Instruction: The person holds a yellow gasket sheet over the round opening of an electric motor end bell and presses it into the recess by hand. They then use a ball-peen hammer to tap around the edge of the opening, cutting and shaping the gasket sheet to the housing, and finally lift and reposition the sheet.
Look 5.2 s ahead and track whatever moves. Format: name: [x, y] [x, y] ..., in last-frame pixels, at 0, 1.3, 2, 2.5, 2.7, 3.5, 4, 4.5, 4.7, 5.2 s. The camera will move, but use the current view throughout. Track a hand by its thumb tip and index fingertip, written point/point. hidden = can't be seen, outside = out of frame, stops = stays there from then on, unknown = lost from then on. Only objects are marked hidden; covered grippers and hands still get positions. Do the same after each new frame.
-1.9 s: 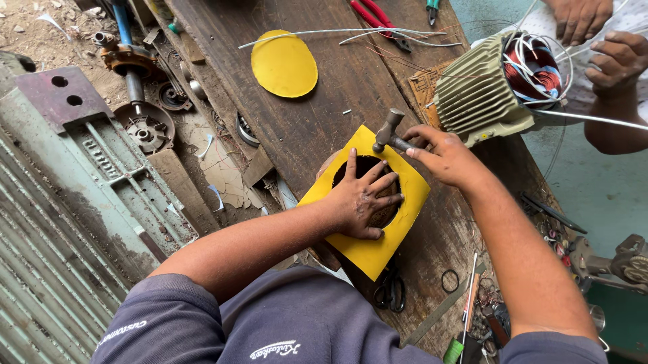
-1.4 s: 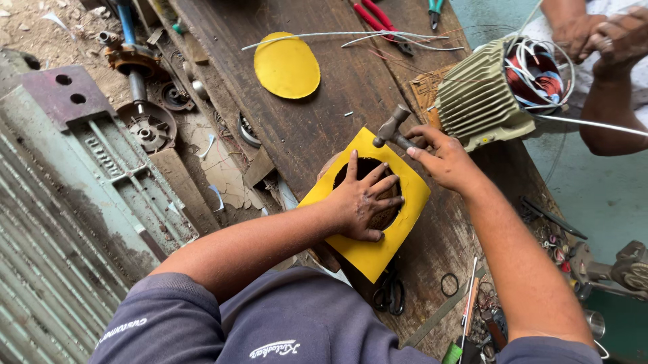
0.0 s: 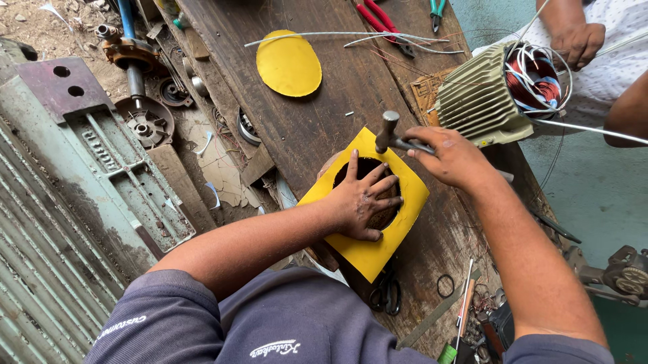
ball-peen hammer: [407, 145] [375, 270] [379, 255] [382, 253] [383, 254] [379, 257] [375, 258] stops
square yellow gasket sheet with round hole: [363, 203] [341, 196] [342, 194] [344, 196] stops
left hand: [377, 239]/[400, 199] [354, 228]/[379, 196] [355, 226]/[379, 195] [357, 228]/[381, 196] [358, 228]/[381, 198] [359, 231]/[383, 199] stops
right hand: [411, 154]/[409, 135] [372, 276]/[382, 264] [376, 258]/[389, 249] [376, 248]/[393, 244] [378, 256]/[393, 250] [374, 262]/[384, 254] [371, 263]/[382, 255] stops

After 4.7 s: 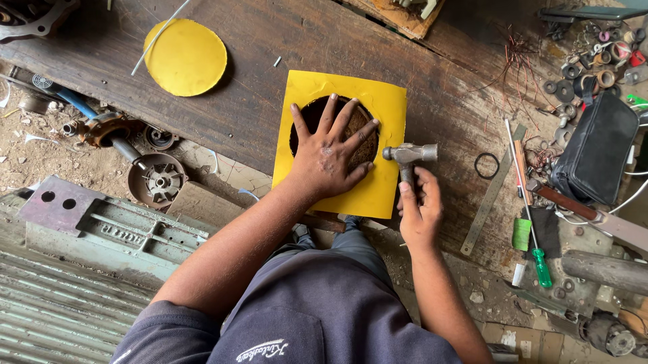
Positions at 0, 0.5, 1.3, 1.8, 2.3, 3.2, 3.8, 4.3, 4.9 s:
ball-peen hammer: [407, 177] [405, 180] [403, 172] [399, 167] [394, 166] [425, 164] [433, 166] [426, 169] [426, 169]
square yellow gasket sheet with round hole: [339, 144] [339, 144] [335, 137] [332, 130] [331, 129] [341, 129] [348, 131] stops
left hand: [370, 168]/[376, 121] [369, 169]/[375, 122] [366, 159]/[372, 112] [368, 151]/[378, 99] [369, 150]/[382, 96] [373, 155]/[380, 105] [385, 152]/[385, 109] [380, 158]/[379, 112] [381, 156]/[382, 114]
right hand: [405, 185]/[414, 170] [403, 188]/[412, 175] [399, 181]/[409, 166] [392, 168]/[405, 152] [386, 166]/[398, 152] [425, 174]/[430, 154] [433, 176]/[437, 155] [424, 181]/[428, 160] [426, 181]/[429, 160]

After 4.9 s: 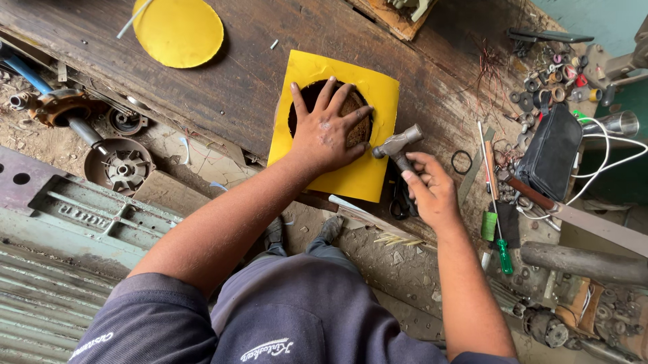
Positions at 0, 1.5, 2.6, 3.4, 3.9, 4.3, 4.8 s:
ball-peen hammer: [405, 165] [408, 166] [390, 173] [388, 171] [405, 165] stops
right hand: [405, 177]/[408, 157] [406, 174]/[416, 159] [387, 172]/[401, 158] [384, 174]/[396, 159] [404, 173]/[408, 153] [397, 171]/[402, 150] [396, 172]/[402, 154]

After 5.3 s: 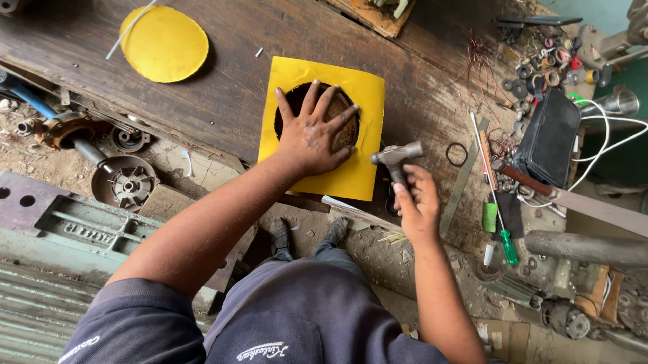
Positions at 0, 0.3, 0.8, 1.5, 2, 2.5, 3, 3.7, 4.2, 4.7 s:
ball-peen hammer: [398, 177] [389, 178] [389, 187] [400, 181] [400, 169] [394, 175] [385, 182] [423, 167] [431, 168] [431, 168]
square yellow gasket sheet with round hole: [321, 127] [323, 127] [323, 129] [325, 128] [327, 128] [327, 127] [326, 127] [314, 127] [303, 129] [298, 127]
rusty round metal housing (end bell): [317, 123] [317, 123] [317, 123] [317, 123] [317, 123] [317, 123] [317, 123] [317, 123] [306, 134] [309, 138]
left hand: [352, 151]/[354, 107] [354, 151]/[356, 107] [354, 155]/[357, 110] [357, 152]/[359, 109] [358, 151]/[359, 108] [358, 151]/[360, 108] [357, 150]/[359, 107] [346, 146]/[347, 103] [342, 132]/[327, 87] [343, 125]/[324, 77]
right hand: [398, 186]/[406, 166] [386, 186]/[396, 170] [384, 190]/[399, 176] [397, 190]/[409, 174] [400, 175]/[407, 157] [392, 183]/[401, 168] [384, 186]/[394, 174] [419, 161]/[424, 149] [340, 215]/[346, 192] [330, 196]/[333, 178]

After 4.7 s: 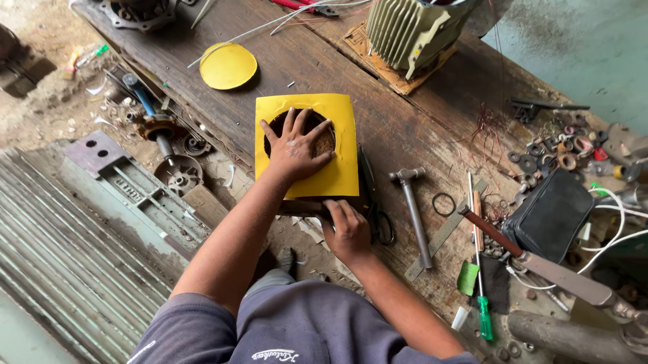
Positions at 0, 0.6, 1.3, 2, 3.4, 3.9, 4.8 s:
square yellow gasket sheet with round hole: [306, 146] [305, 148] [310, 154] [307, 147] [310, 141] [316, 146] [320, 146]
rusty round metal housing (end bell): [302, 147] [300, 146] [303, 145] [306, 142] [313, 135] stops
left hand: [343, 154]/[338, 112] [337, 159]/[332, 118] [337, 164]/[333, 127] [336, 146]/[316, 115] [337, 155]/[321, 103] [337, 166]/[334, 119] [335, 180]/[354, 146]
right hand: [319, 215]/[324, 198] [321, 229]/[334, 213] [316, 213]/[326, 211] [343, 197]/[350, 188] [304, 205]/[320, 173] [316, 210]/[331, 179] [320, 202]/[339, 180]

